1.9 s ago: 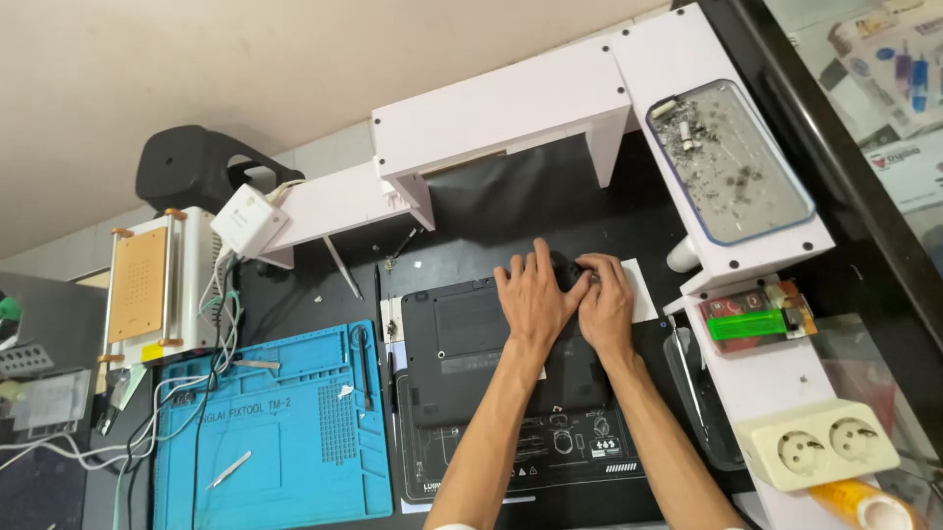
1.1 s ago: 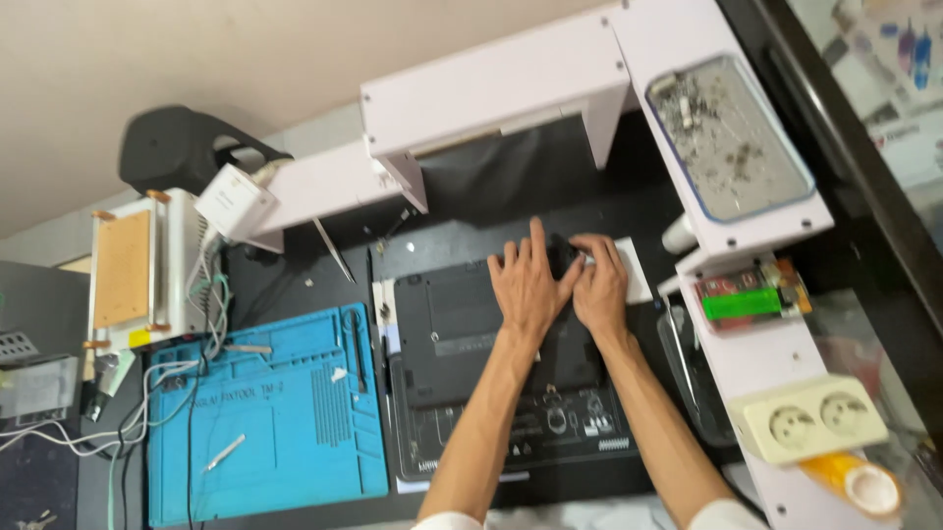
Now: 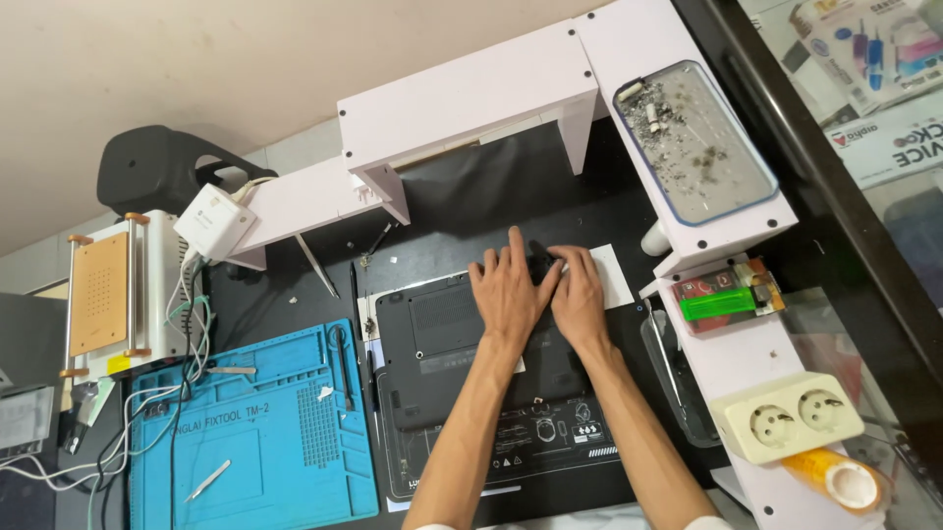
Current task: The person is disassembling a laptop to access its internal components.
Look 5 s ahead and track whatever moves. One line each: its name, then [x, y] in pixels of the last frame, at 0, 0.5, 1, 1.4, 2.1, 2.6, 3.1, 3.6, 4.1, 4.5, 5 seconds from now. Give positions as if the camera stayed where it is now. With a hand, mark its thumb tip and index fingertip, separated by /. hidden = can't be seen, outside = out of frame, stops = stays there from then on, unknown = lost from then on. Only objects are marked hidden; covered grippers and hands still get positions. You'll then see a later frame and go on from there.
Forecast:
right hand: [567, 273]/[555, 250] [505, 373]/[567, 285] stops

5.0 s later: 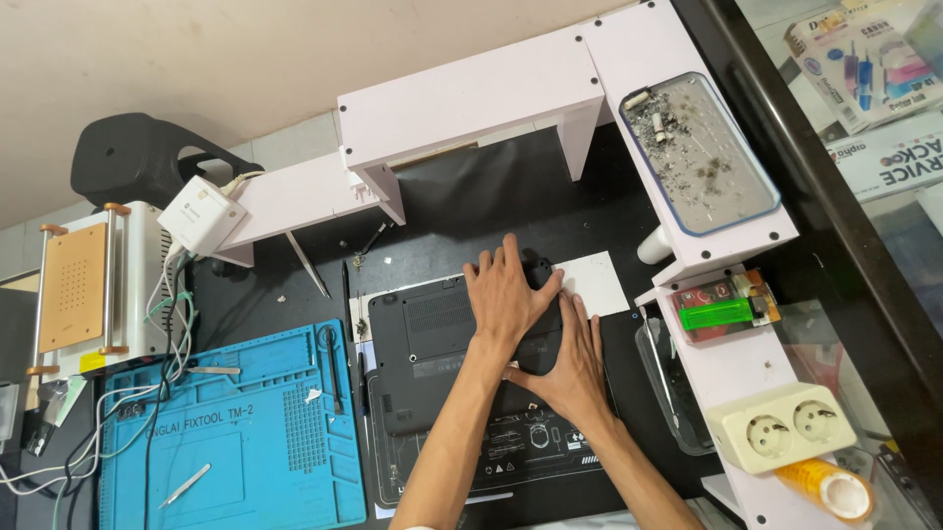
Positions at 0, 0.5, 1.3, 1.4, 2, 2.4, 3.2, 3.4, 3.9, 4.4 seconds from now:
black laptop cover panel: [477, 315] [478, 316] [481, 314] [482, 314] [479, 312] [478, 310] [474, 313] [471, 316] [464, 324] [442, 343]
left hand: [558, 275]/[509, 241] [553, 280]/[511, 247] [543, 286]/[497, 261] [544, 286]/[497, 261] [491, 286]/[458, 270] [495, 276]/[461, 264] [406, 320]/[386, 305] [397, 335]/[383, 314] [388, 350]/[371, 325] [376, 387]/[375, 381]
right hand: [501, 376]/[565, 295] [503, 376]/[563, 294] [504, 375]/[563, 296] [504, 376]/[564, 296] [504, 372]/[561, 295] [503, 371]/[560, 294] [546, 324]/[556, 298] [546, 319]/[556, 298] [545, 318]/[552, 303] [509, 316]/[509, 294]

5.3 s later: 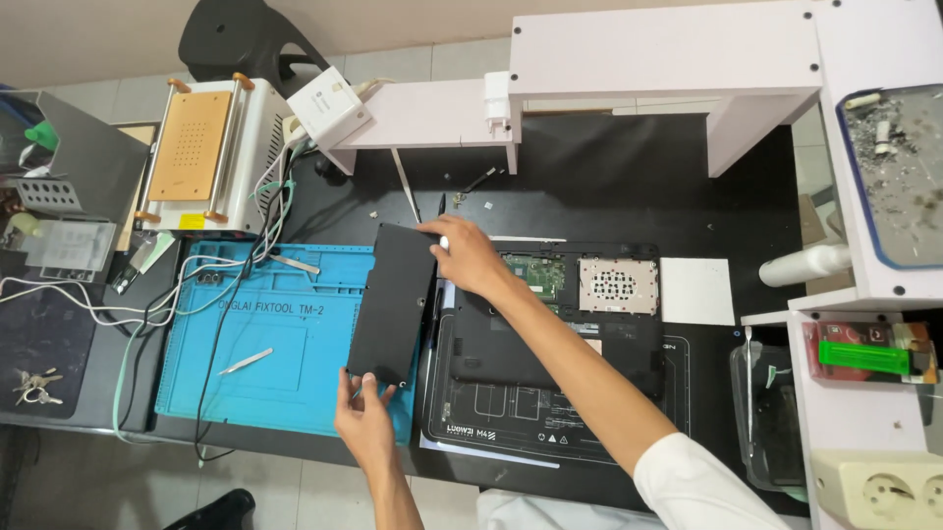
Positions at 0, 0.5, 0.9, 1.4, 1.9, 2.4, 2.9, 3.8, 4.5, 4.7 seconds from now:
black laptop cover panel: [392, 305] [369, 323] [374, 321] [379, 328] stops
left hand: [367, 376]/[344, 368] [354, 389]/[326, 388] [363, 388]/[327, 390] [442, 349]/[428, 331] [492, 345]/[468, 324] [492, 345]/[466, 323] [493, 346]/[470, 326] [501, 343]/[476, 322] stops
right hand: [432, 250]/[421, 229] [407, 271]/[389, 246] [413, 267]/[397, 239] [572, 244]/[574, 214] [655, 278]/[652, 249] [702, 289]/[686, 266] [717, 295]/[686, 261] [665, 279]/[661, 249] [657, 267]/[653, 243] [660, 266]/[654, 242]

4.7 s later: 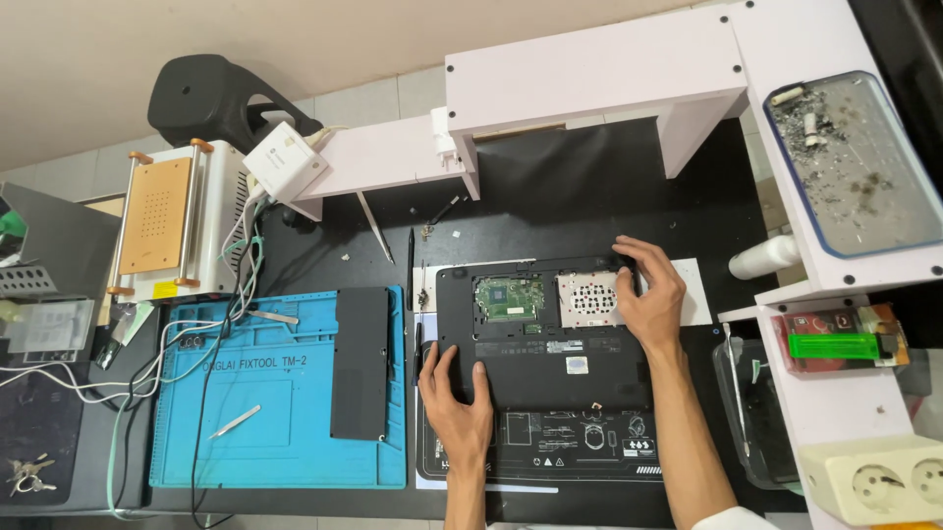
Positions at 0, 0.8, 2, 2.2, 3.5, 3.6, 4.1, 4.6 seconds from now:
left hand: [478, 367]/[454, 348] [479, 367]/[455, 349] [483, 368]/[461, 348] [484, 368]/[462, 348] [488, 371]/[465, 350] [492, 368]/[469, 347] [546, 351]/[532, 320] [551, 345]/[534, 320]
right hand: [626, 270]/[617, 247] [621, 267]/[617, 247] [571, 420]/[559, 337] [574, 426]/[564, 347] [571, 421]/[570, 334] [567, 424]/[569, 335] [562, 378]/[577, 326] [572, 336]/[576, 327]

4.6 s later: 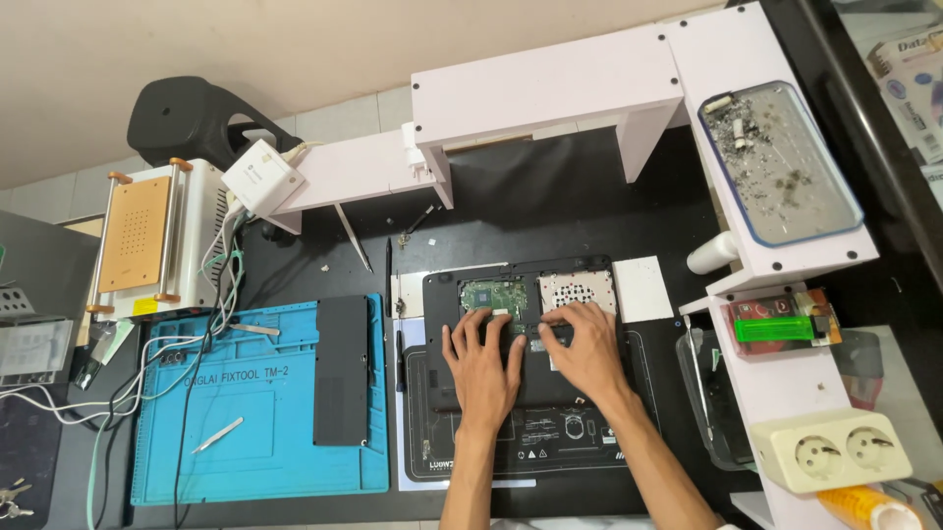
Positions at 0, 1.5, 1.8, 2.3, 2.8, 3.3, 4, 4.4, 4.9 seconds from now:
right hand: [542, 331]/[547, 323] [554, 301]/[559, 299] [548, 302]/[554, 297] [561, 304]/[567, 302] [551, 412]/[530, 309] [551, 369]/[552, 303] [614, 299]/[619, 298] [611, 293]/[620, 291] [609, 288]/[617, 287]

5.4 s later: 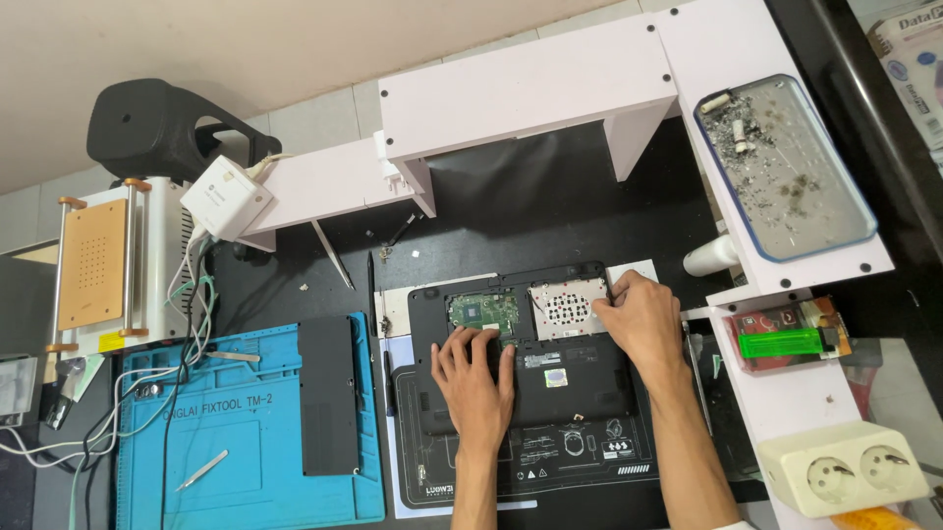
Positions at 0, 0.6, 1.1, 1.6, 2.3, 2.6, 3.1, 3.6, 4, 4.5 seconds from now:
left hand: [509, 349]/[494, 332] [509, 350]/[496, 333] [511, 348]/[496, 333] [513, 349]/[495, 334] [432, 355]/[400, 337] [418, 367]/[395, 344] [410, 374]/[393, 348] [420, 359]/[407, 335] [438, 357]/[418, 332] [393, 367]/[387, 368]
right hand: [599, 299]/[615, 297] [601, 300]/[615, 290] [606, 305]/[615, 293] [608, 302]/[618, 287] [602, 287]/[608, 270] [615, 291]/[618, 268] [618, 293]/[621, 266] [614, 286]/[616, 262] [612, 286]/[614, 265] [503, 346]/[504, 310]

